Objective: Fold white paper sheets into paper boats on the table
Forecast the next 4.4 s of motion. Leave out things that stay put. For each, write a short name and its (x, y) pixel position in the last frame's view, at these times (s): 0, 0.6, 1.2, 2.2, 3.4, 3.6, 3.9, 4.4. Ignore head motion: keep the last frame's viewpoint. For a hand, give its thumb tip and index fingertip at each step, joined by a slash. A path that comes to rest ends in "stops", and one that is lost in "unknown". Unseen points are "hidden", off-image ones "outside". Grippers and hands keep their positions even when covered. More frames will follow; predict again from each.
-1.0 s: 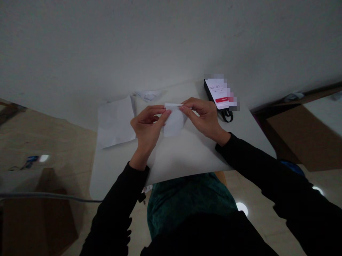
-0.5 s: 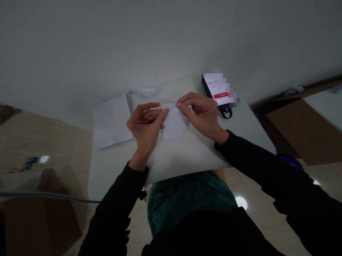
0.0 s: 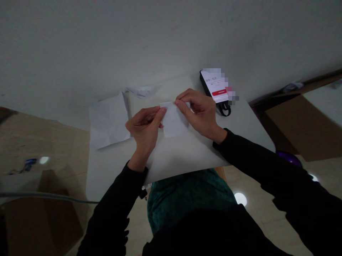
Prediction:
folded white paper: (175, 119) (176, 121) (175, 119) (178, 119) (171, 120) (166, 118) (164, 117) (163, 114)
left hand: (165, 108)/(161, 109) (165, 108)/(161, 111) (161, 106)/(157, 110) (166, 109)/(161, 105) (163, 106)/(163, 116) (157, 103)/(158, 114) (154, 102)/(155, 114) (151, 100)/(151, 118)
right hand: (174, 103)/(178, 111) (173, 107)/(177, 111) (179, 98)/(183, 114) (176, 97)/(177, 101) (167, 109)/(172, 119) (168, 111)/(173, 121) (170, 111)/(177, 123) (169, 108)/(173, 117)

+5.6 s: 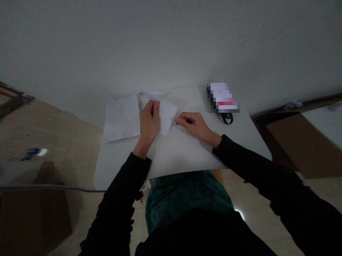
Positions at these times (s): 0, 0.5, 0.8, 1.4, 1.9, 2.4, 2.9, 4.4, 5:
folded white paper: (165, 116) (172, 128) (173, 134) (174, 99) (167, 112) (167, 113) (181, 99) (176, 99) (174, 123)
left hand: (160, 101)/(161, 110) (174, 110)/(174, 116) (183, 124)/(180, 121) (180, 110)/(178, 116) (151, 103)/(154, 117) (152, 101)/(155, 99) (179, 115)/(174, 106) (169, 106)/(167, 110) (173, 125)/(174, 121)
right hand: (174, 119)/(179, 127) (176, 117)/(177, 119) (175, 126)/(187, 133) (187, 106)/(189, 122) (175, 120)/(174, 131) (172, 127)/(173, 136) (182, 110)/(179, 121) (180, 114)/(181, 105) (182, 121)/(178, 122)

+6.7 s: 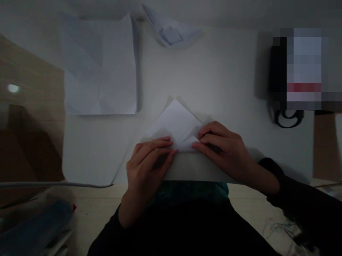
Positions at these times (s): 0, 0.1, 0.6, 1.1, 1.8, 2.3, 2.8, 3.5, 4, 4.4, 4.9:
left hand: (174, 152)/(174, 154) (172, 150)/(173, 152) (169, 151)/(176, 149) (166, 153)/(174, 156) (159, 154)/(171, 156) (164, 155)/(180, 149) (169, 157)/(178, 147) (180, 165)/(184, 158) (180, 164)/(183, 160) (179, 164)/(182, 159) (178, 164)/(182, 164)
right hand: (193, 145)/(199, 151) (194, 142)/(199, 149) (191, 136)/(198, 148) (190, 134)/(197, 147) (188, 135)/(196, 147) (189, 134)/(195, 148) (189, 135)/(197, 148) (189, 134)/(198, 146) (194, 132)/(199, 144) stops

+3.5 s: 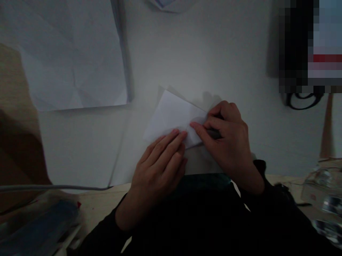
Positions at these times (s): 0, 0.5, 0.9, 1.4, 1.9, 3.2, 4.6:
folded white paper: (175, 120) (174, 121) (175, 121) (176, 123) (184, 128) (187, 129) (183, 136)
left hand: (184, 160)/(187, 151) (183, 158)/(186, 154) (182, 158)/(185, 152) (182, 158)/(185, 158) (175, 158)/(188, 153) (172, 153)/(190, 150) (187, 170)/(195, 154)
right hand: (192, 124)/(202, 137) (197, 122)/(203, 134) (197, 123)/(204, 135) (196, 123)/(202, 134) (200, 156)/(197, 145) (221, 137)/(216, 132) (221, 132)/(214, 122)

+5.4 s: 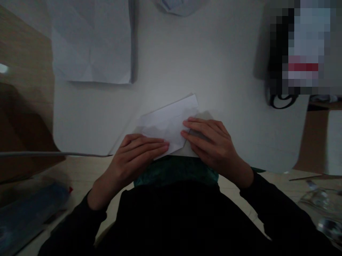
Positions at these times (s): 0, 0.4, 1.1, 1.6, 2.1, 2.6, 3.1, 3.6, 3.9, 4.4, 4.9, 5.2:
folded white paper: (170, 127) (174, 123) (177, 121) (176, 120) (177, 119) (177, 120) (177, 120) (178, 120) (178, 119) (177, 119) (174, 120) (174, 121)
left hand: (156, 155)/(170, 150) (167, 134)/(164, 135) (175, 128)/(166, 127) (172, 124)/(165, 123) (170, 122)/(166, 124) (169, 122)/(165, 125) (170, 122)/(164, 125) (170, 122)/(162, 126) (171, 122)/(162, 126) (171, 123)/(163, 123) (176, 159)/(186, 149) (168, 156)/(179, 145)
right hand: (192, 141)/(180, 137) (190, 145)/(178, 142) (192, 153)/(178, 148) (189, 154)/(176, 147) (189, 154)/(176, 148) (190, 156)/(175, 148) (189, 156)/(174, 146) (192, 158)/(179, 143) (188, 144)/(176, 136) (187, 145)/(169, 139) (185, 145)/(175, 138) (186, 146)/(174, 139)

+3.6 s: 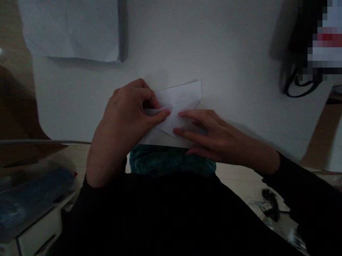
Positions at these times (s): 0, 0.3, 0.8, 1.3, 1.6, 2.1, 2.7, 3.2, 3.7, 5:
folded white paper: (174, 108) (174, 107) (173, 107) (170, 107) (170, 109) (169, 110) (167, 110) (183, 105) (175, 109) (171, 101)
left hand: (166, 110)/(156, 113) (167, 110)/(156, 114) (167, 110)/(158, 111) (172, 150)/(183, 141) (163, 147)/(174, 135) (134, 126)/(140, 112) (140, 128)/(145, 114) (174, 137)/(181, 117) (170, 115)/(174, 90) (159, 120)/(177, 103)
right hand: (188, 150)/(174, 133) (185, 135)/(171, 126) (183, 136)/(164, 129) (181, 136)/(170, 128) (182, 137)/(170, 129) (185, 135)/(166, 131) (183, 136)/(164, 130) (187, 120)/(174, 117) (179, 95)/(158, 80) (185, 121)/(179, 104)

